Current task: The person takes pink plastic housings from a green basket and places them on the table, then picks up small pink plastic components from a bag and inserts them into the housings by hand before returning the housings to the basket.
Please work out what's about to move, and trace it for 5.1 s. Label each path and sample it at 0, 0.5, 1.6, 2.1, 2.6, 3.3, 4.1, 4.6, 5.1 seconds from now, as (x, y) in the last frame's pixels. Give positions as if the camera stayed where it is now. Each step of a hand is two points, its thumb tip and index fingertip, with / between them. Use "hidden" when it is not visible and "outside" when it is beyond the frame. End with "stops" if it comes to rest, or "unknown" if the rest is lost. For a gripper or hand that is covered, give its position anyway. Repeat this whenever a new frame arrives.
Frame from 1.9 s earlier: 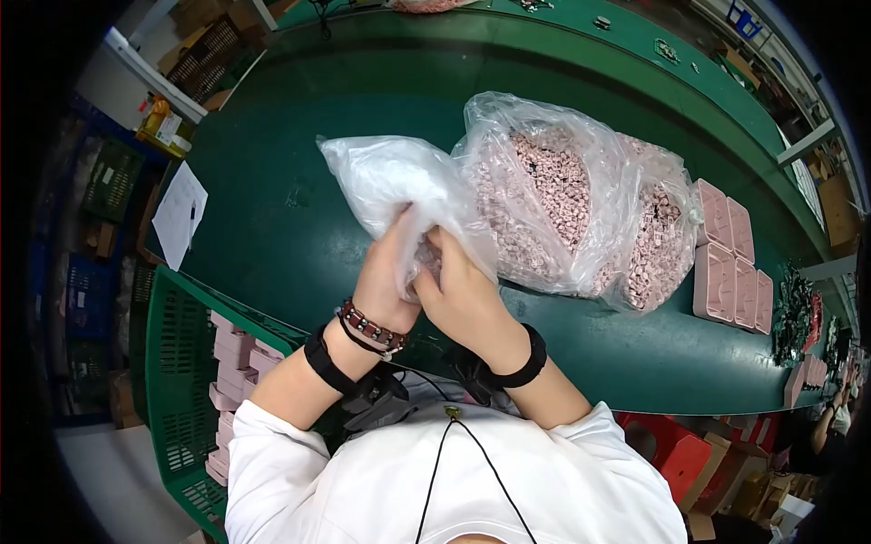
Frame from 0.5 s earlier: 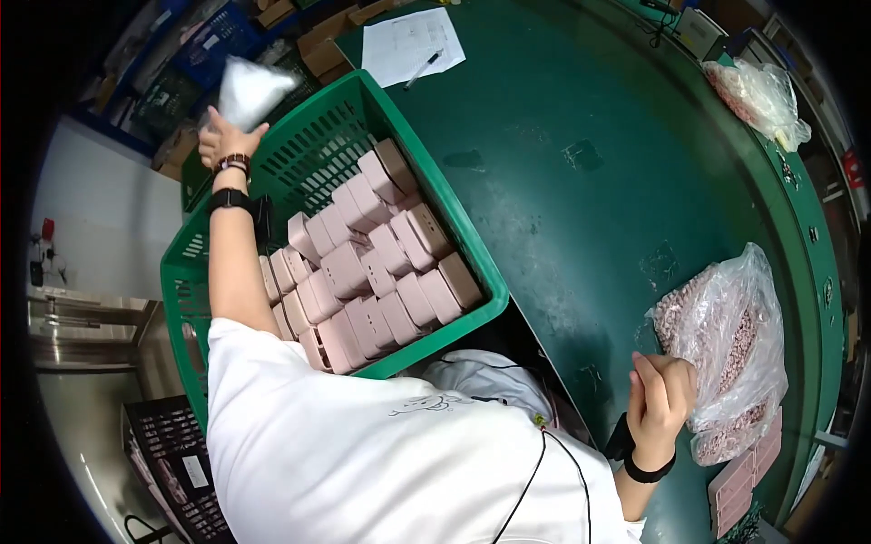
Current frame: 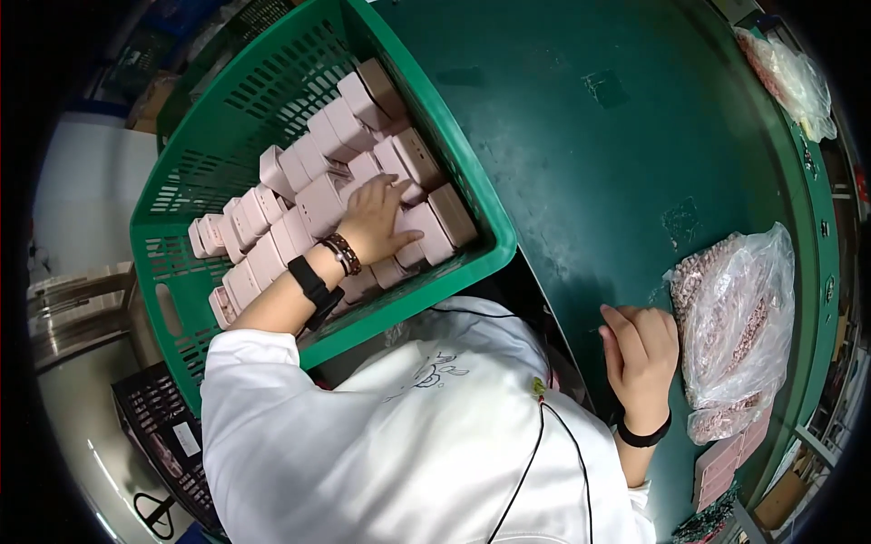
pink plastic housing: hidden hidden (395, 242) (232, 135) (696, 419) (632, 437) (675, 438) (667, 447) (667, 447)
pink plastic housing: hidden hidden (398, 186) (317, 76) (702, 339) (636, 399) (655, 401) stops
left hand: (414, 235)/(409, 179) (402, 249)/(429, 209) (365, 227)/(399, 202) (203, 157)/(196, 120) (628, 454)/(684, 351) (590, 433)/(606, 442) (362, 172)/(399, 159) (350, 295)/(411, 255) (378, 262)/(420, 237)
right hand: (613, 325)/(611, 309) (620, 352)/(625, 340) (591, 349)/(596, 337) (572, 334)/(580, 314) (720, 440)/(729, 393) (674, 432)/(675, 424) (627, 450)/(651, 427) (643, 443)/(653, 430) (628, 424)/(632, 412)

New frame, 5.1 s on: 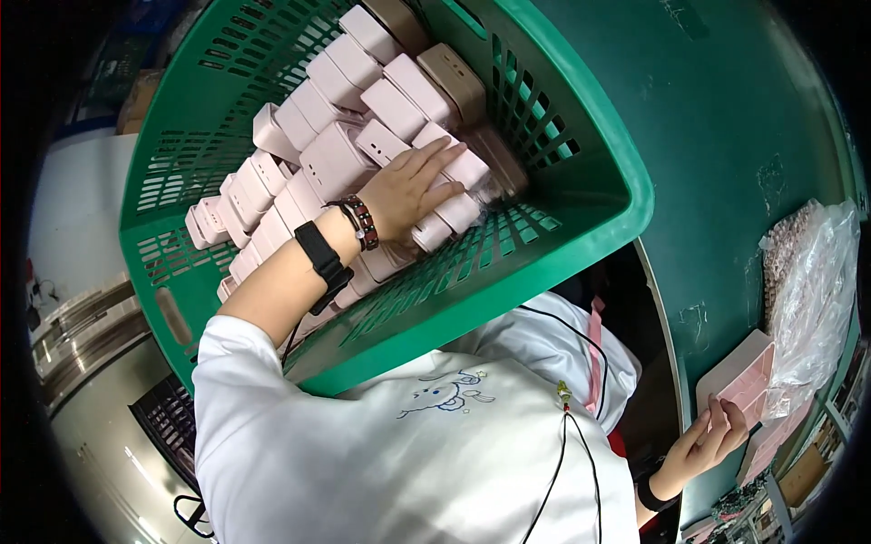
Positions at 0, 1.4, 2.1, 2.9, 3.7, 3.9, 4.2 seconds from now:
pink plastic housing: (452, 155) (421, 200) hidden (748, 344) stops
pink plastic housing: (452, 207) (398, 239) (713, 477) (679, 430) (742, 383) (762, 327) (712, 237)
left hand: (413, 223)/(465, 188) (368, 243)/(384, 172) (663, 539)/(773, 466) (696, 325)/(699, 277) (723, 379)/(699, 331) (715, 250)/(697, 235) (697, 176)/(685, 153)
right hand: (714, 409)/(718, 396) (697, 426)/(703, 419) (696, 449)/(781, 430) (654, 455)/(671, 473) (662, 424)/(682, 435) (659, 378)/(682, 392) (719, 445)/(731, 446)

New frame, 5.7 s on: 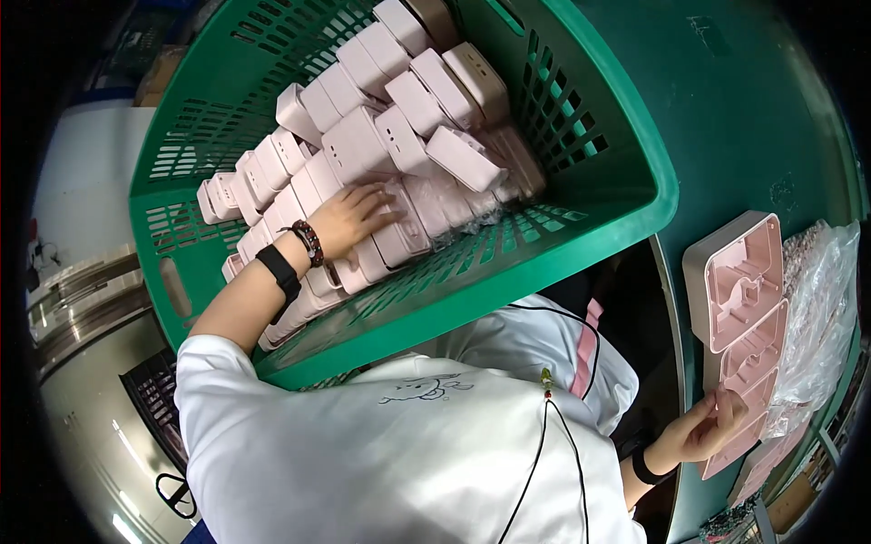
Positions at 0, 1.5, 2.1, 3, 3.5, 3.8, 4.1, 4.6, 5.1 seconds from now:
pink plastic housing: (735, 446) (735, 446) (735, 446) (735, 446) (735, 446) (735, 446) (735, 446) (735, 446) (717, 437)
pink plastic housing: hidden (369, 171) (722, 370) (701, 108) (655, 103) (751, 271) stops
pink plastic housing: hidden (616, 315) (692, 482) (720, 413) (722, 420) (718, 410) (738, 440) (706, 32) (599, 18)
left hand: (347, 263)/(402, 214) (364, 266)/(264, 378) (663, 507)/(792, 399) (716, 116)/(687, 54) (628, 84)/(642, 54) (774, 277)/(836, 246) (770, 435)/(815, 334) outside outside
right hand: (717, 394)/(726, 383) (645, 392)/(668, 403) (715, 449)/(749, 472) (720, 445)/(730, 475) (719, 450)/(721, 486) (723, 444)/(724, 479) (727, 453)/(708, 486) (733, 474)/(750, 495) (714, 461)/(726, 457)

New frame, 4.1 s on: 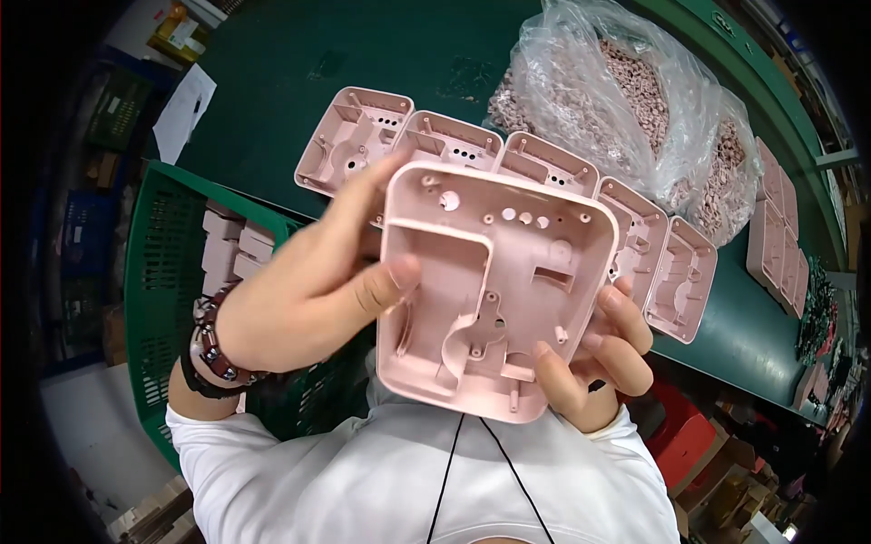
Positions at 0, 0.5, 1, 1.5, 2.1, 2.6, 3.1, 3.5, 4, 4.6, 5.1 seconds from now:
pink plastic housing: (682, 279) (682, 279) (678, 288) (723, 304) stops
pink plastic housing: (493, 290) (259, 117) (278, 138) (360, 139) stops
pink plastic housing: hidden hidden hidden hidden hidden hidden hidden hidden (320, 351) (272, 350) (226, 348)
left hand: (424, 256)/(412, 137) (217, 113)/(219, 86) (255, 133)/(260, 111) (238, 144)/(234, 103) (289, 434)/(283, 374) (295, 431)/(297, 375) (297, 393)/(276, 366) (294, 384)/(298, 364) (311, 348)/(315, 319) (313, 339)/(305, 301) (263, 368)/(252, 322)
right hand: (544, 308)/(539, 360) (650, 312)/(706, 306) (698, 310)/(711, 293) (750, 323)/(764, 314) (623, 213)/(615, 194) (569, 233)/(561, 210) (575, 245)/(566, 222) (568, 247)/(557, 225) (588, 271)/(578, 253) (582, 300)/(568, 279) (561, 297)/(550, 277)

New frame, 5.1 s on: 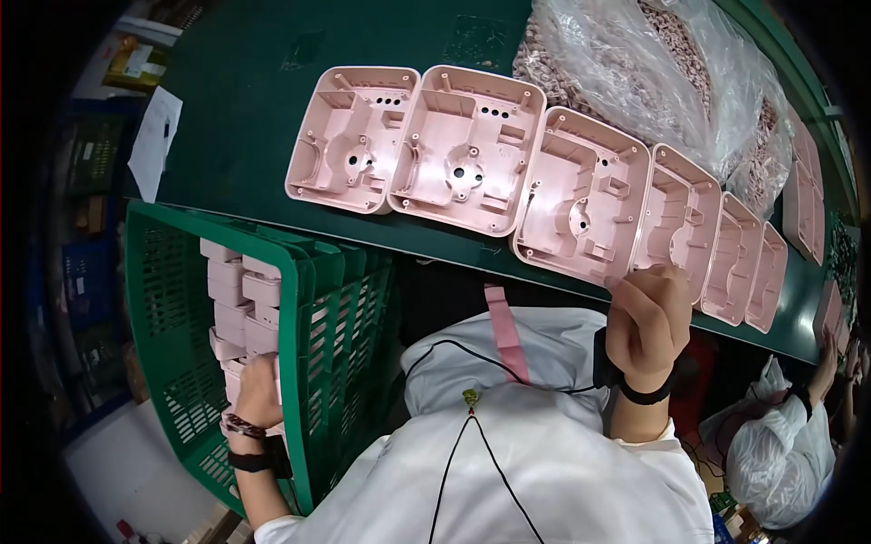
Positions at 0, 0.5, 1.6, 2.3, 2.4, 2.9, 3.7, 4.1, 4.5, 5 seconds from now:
pink plastic housing: (252, 381) (368, 351) (216, 107) (280, 137) stops
pink plastic housing: hidden (519, 262) (706, 155) (688, 131) (730, 64) (275, 11) (482, 14) (479, 1) stops
left hand: (295, 394)/(273, 348) (389, 412)/(371, 521) (183, 126)/(200, 109) (279, 85)/(263, 36) (505, 297)/(522, 198) (434, 404)/(442, 379) (396, 360)/(396, 338) (416, 316)/(429, 303) (610, 166)/(649, 149) (694, 112)/(701, 91)
right hand: (622, 297)/(616, 283) (636, 312)/(471, 194) (801, 209)/(784, 155) (812, 163)/(767, 118) unknown

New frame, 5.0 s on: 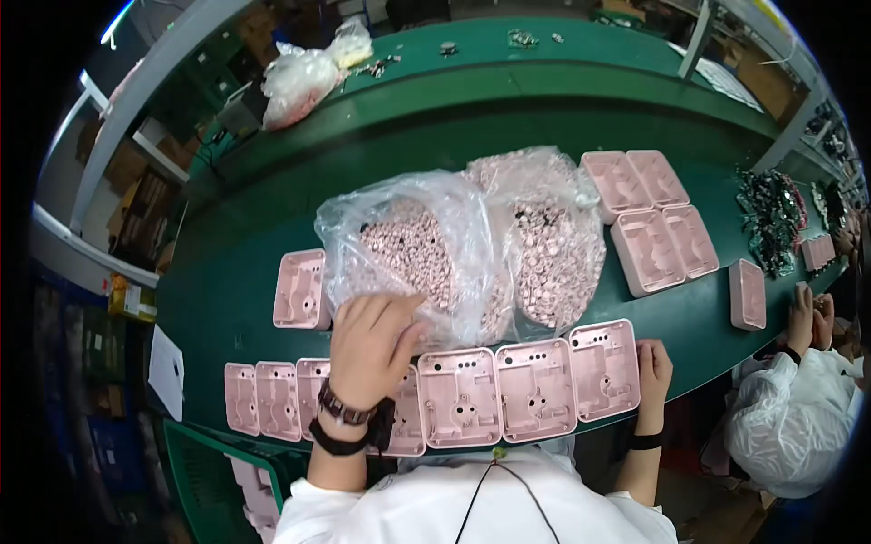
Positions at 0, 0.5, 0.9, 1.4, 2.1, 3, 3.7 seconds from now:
clear bag of small pink components: (406, 256) (406, 256) (406, 256) (406, 256) (406, 256) (406, 256) (401, 274)
left hand: (408, 330)/(409, 309) (363, 419)/(366, 414) (361, 421)/(363, 416) (366, 428)/(368, 421) (360, 436)/(353, 421) (324, 404)/(334, 399) (293, 398)/(313, 401)
right hand: (644, 345)/(634, 347) (636, 332)/(631, 330) (673, 388)/(663, 382) outside (268, 539)/(257, 521) (418, 263)/(416, 247) (393, 230)/(409, 225)

